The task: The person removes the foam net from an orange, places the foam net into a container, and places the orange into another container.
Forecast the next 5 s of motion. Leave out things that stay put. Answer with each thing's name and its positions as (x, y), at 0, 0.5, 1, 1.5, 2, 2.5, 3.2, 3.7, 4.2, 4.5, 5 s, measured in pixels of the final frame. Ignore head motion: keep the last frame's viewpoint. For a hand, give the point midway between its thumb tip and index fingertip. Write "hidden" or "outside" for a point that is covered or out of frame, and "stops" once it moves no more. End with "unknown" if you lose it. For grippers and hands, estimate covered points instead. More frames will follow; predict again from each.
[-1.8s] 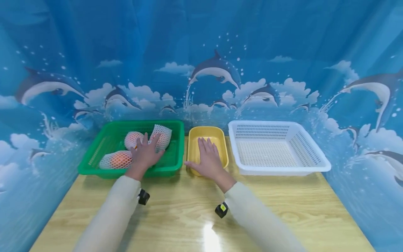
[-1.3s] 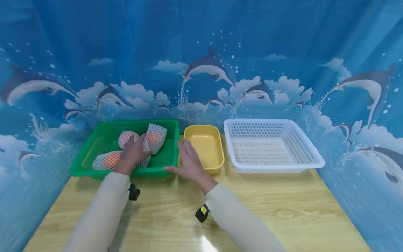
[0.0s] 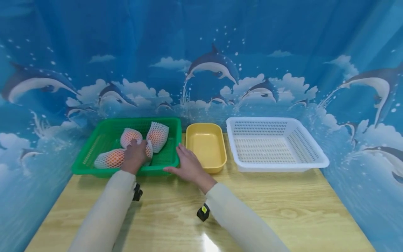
orange: (144, 152) (144, 152) (145, 149) (149, 146) (161, 143) (177, 148) (191, 163) (204, 183) (207, 192) (208, 200) (211, 204)
white foam net: (145, 152) (145, 152) (146, 149) (151, 147) (162, 144) (177, 148) (192, 163) (204, 183) (207, 192) (208, 200) (211, 205)
left hand: (146, 150) (148, 152) (147, 148) (154, 143) (163, 138) (180, 145) (192, 162) (199, 173) (204, 185) (205, 194) (209, 198)

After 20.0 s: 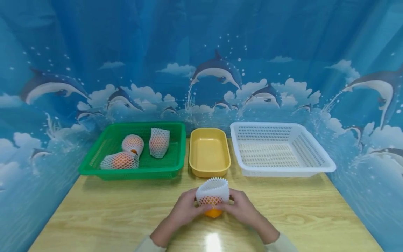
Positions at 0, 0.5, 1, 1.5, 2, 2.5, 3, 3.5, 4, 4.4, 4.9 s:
white foam net: (213, 192) (209, 188) (207, 187) (206, 181) (205, 162) (210, 153) (209, 149) (209, 151) (209, 155) stops
left hand: (212, 200) (208, 197) (206, 195) (205, 189) (204, 174) (207, 163) (203, 152) (204, 149) (204, 152) stops

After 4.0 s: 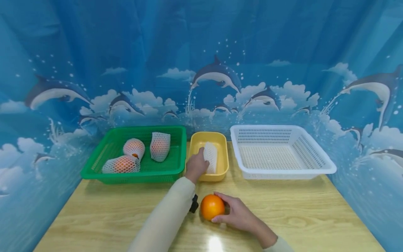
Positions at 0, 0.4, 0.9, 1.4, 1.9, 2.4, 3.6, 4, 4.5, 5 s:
orange: (212, 207) (213, 207) (214, 207) (214, 207) (215, 207) (220, 208) (255, 155) (259, 136) (255, 129) (249, 141)
left hand: (204, 155) (205, 155) (204, 156) (228, 154) (240, 161) stops
right hand: (212, 206) (212, 206) (213, 206) (214, 205) (215, 205) (218, 206) (256, 154) (260, 134) (253, 130) (246, 139)

